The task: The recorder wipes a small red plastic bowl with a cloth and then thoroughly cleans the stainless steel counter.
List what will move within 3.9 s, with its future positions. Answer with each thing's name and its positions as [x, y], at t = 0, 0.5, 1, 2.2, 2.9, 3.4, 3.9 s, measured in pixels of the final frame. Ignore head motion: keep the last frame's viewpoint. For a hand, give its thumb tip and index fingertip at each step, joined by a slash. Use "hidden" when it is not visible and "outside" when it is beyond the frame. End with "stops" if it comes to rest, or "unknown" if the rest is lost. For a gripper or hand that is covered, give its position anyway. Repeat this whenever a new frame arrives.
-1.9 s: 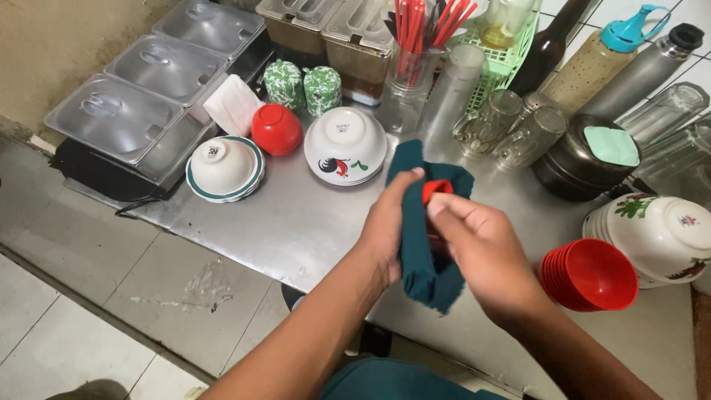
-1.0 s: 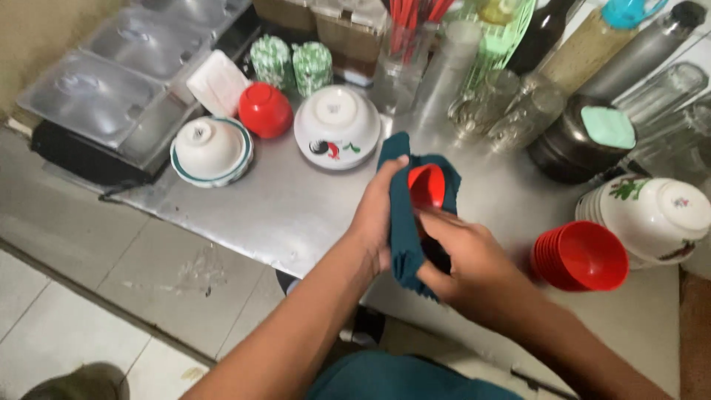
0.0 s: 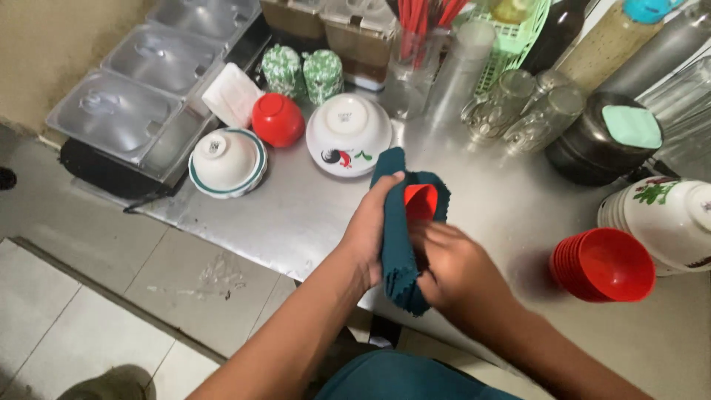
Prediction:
small red plastic bowl: [420, 211] [426, 210] [421, 201] [438, 204] [441, 210] [446, 201] [456, 208]
dark teal cloth: [402, 231] [409, 230] [411, 226] [430, 239] [425, 234] [427, 232] [427, 227]
left hand: [400, 170]/[432, 194] [409, 172]/[428, 193] [398, 165]/[425, 189] [419, 171]/[447, 193] [422, 171]/[448, 193] [418, 160]/[443, 177] [414, 159]/[433, 187]
right hand: [423, 271]/[407, 244] [438, 199]/[413, 203] [422, 257]/[415, 246] [437, 216]/[422, 212] [434, 265]/[431, 244] [468, 187]/[455, 177] [453, 239]/[449, 173]

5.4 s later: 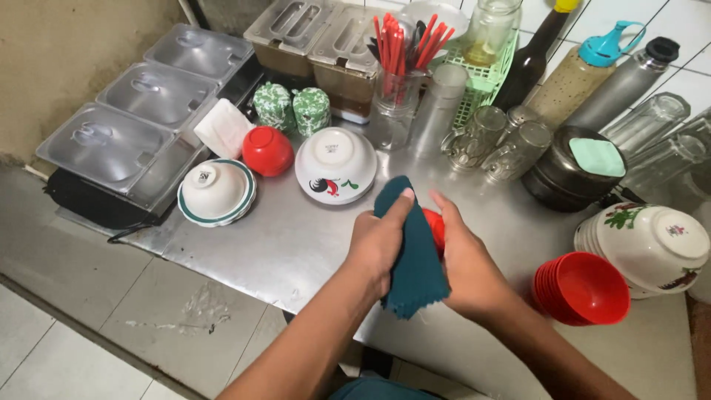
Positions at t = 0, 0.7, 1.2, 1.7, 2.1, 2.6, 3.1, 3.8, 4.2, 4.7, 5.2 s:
small red plastic bowl: [433, 232] [425, 254] [431, 248] [518, 177] [549, 137] [466, 196] [463, 197] [448, 215] [443, 226] [428, 234] [434, 220]
dark teal cloth: [412, 251] [394, 261] [405, 281] [394, 239] [388, 193] [445, 249] [438, 246] [421, 243] [406, 251] [394, 245] [397, 246]
left hand: [407, 191]/[415, 217] [410, 210]/[416, 233] [384, 214]/[412, 231] [342, 180]/[389, 174] [345, 155]/[405, 154] [457, 204]/[465, 212] [444, 203]/[445, 212] [422, 208]/[417, 205] [412, 214]/[402, 216] [397, 229]/[399, 223] [409, 217]/[397, 216]
right hand: [406, 274]/[429, 193] [408, 290]/[400, 213] [415, 281]/[405, 225] [581, 153]/[520, 142] [595, 121]/[564, 83] [444, 252]/[447, 159] [455, 213]/[443, 161] [458, 212]/[436, 191] [454, 227]/[432, 204] [441, 235]/[416, 211] [437, 221]/[419, 198]

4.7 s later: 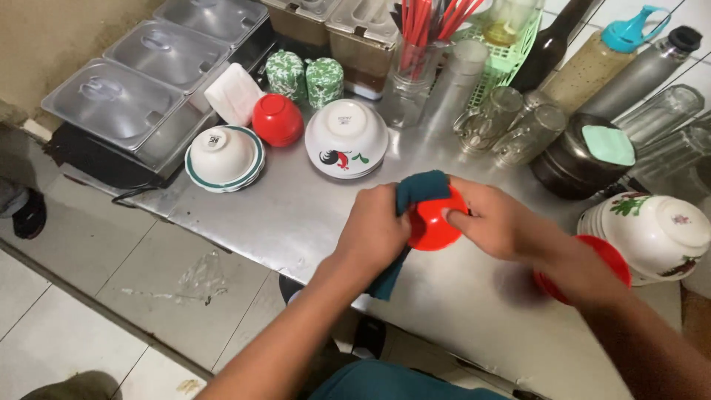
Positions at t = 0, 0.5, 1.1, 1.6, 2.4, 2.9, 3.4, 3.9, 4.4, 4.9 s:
small red plastic bowl: [435, 218] [442, 203] [441, 200] [450, 199] [449, 175] [453, 205] [446, 193] [448, 225] [540, 131] [538, 137]
dark teal cloth: [400, 228] [404, 229] [413, 238] [413, 219] [425, 235] [418, 249] [412, 227] [405, 246] [380, 172] [371, 172]
left hand: [404, 212]/[406, 206] [418, 199]/[404, 199] [422, 199]/[415, 211] [417, 187]/[406, 187] [421, 182]/[412, 197] [415, 207]/[398, 223] [413, 189]/[395, 202] [417, 213]/[403, 209] [336, 131]/[387, 130] [370, 125]/[422, 136]
right hand: [449, 219]/[424, 194] [445, 204]/[428, 181] [447, 192]/[432, 171] [456, 195]/[443, 177] [439, 188]/[432, 178] [443, 205]/[438, 198] [442, 196]/[437, 177] [466, 224]/[445, 209] [527, 165]/[537, 172] [561, 125]/[535, 113]

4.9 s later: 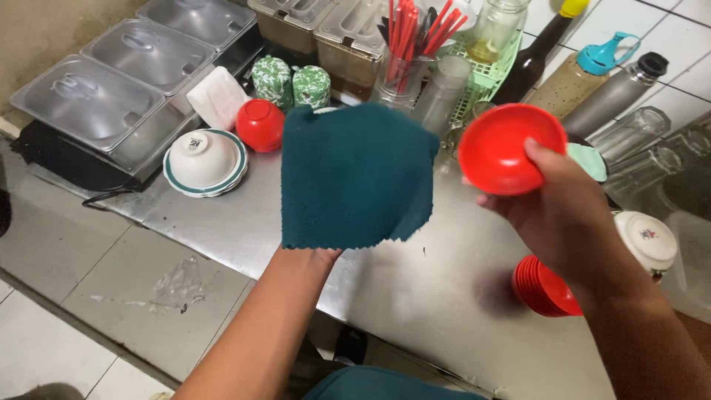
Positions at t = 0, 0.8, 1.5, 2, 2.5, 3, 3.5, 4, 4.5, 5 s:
small red plastic bowl: [511, 149] [410, 182] [421, 182] [425, 173] [380, 141] [340, 106] [337, 94] [371, 106] [407, 120] [458, 70]
dark teal cloth: [355, 178] [369, 207] [375, 213] [383, 188] [345, 156] [305, 131] [306, 120] [339, 130] [375, 155] [338, 140]
left hand: [356, 132]/[405, 144] [381, 174]/[399, 182] [370, 170]/[401, 178] [392, 146]/[417, 161] [354, 113]/[379, 126] [309, 86]/[344, 108] [312, 77]/[340, 89] [352, 70]/[380, 87] [371, 101]/[396, 121] [325, 95]/[370, 97]
right hand: [531, 139]/[508, 127] [396, 225]/[410, 131] [400, 220]/[410, 145] [395, 197]/[414, 132] [349, 173]/[377, 103] [311, 131]/[330, 69] [307, 115]/[325, 57] [341, 133]/[359, 74] [373, 148]/[388, 85] [491, 2]/[456, 47]

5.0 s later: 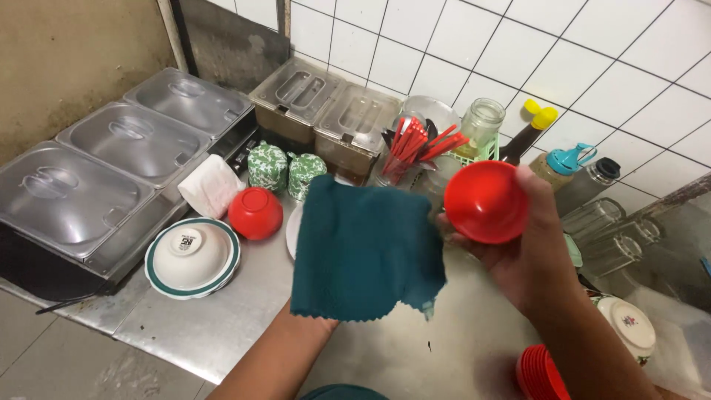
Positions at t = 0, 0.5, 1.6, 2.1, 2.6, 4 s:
small red plastic bowl: [487, 202] [440, 231] [521, 320] [485, 308] [479, 306] [472, 314]
dark teal cloth: [366, 250] [414, 268] [493, 340] [454, 317] [439, 312] [449, 306]
left hand: [354, 205]/[398, 211] [397, 174]/[427, 191] [487, 264]/[521, 289] [454, 261]/[471, 273] [444, 258]/[469, 271] [450, 259]/[458, 284]
right hand: [526, 164]/[478, 175] [437, 219]/[448, 208] [511, 368]/[525, 292] [485, 340]/[482, 286] [474, 350]/[464, 312] [455, 362]/[450, 355]

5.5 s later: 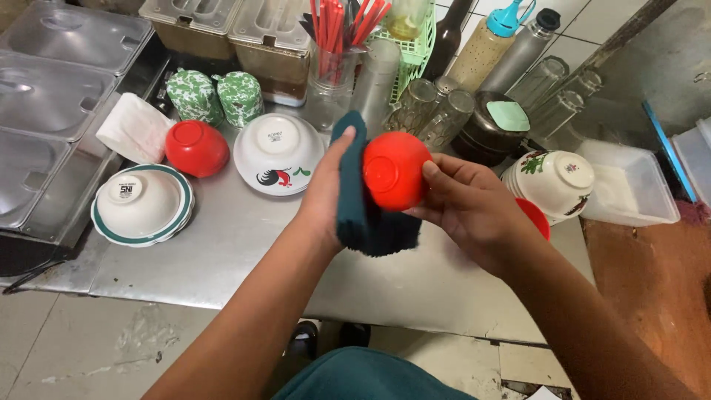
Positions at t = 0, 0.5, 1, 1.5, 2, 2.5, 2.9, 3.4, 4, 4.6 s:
small red plastic bowl: [397, 170] [411, 187] [410, 200] [446, 167] [449, 180] [400, 186] [377, 146] [391, 141] stops
dark teal cloth: [361, 198] [382, 206] [382, 218] [384, 207] [365, 203] [342, 222] [258, 240] [308, 224] [392, 222] [374, 219]
left hand: [345, 129]/[380, 137] [367, 147]/[387, 165] [364, 158]/[397, 175] [357, 146]/[385, 160] [325, 168]/[367, 166] [299, 190]/[342, 182] [202, 225]/[244, 207] [247, 195]/[298, 187] [367, 162]/[395, 191] [254, 254]/[269, 262]
right hand: [433, 163]/[404, 162] [415, 221]/[412, 157] [398, 235]/[397, 159] [481, 152]/[436, 149] [495, 141]/[426, 161] [417, 195]/[404, 188] [386, 155]/[385, 154] [385, 184]/[375, 183] [396, 207]/[384, 205] [378, 221]/[379, 197]

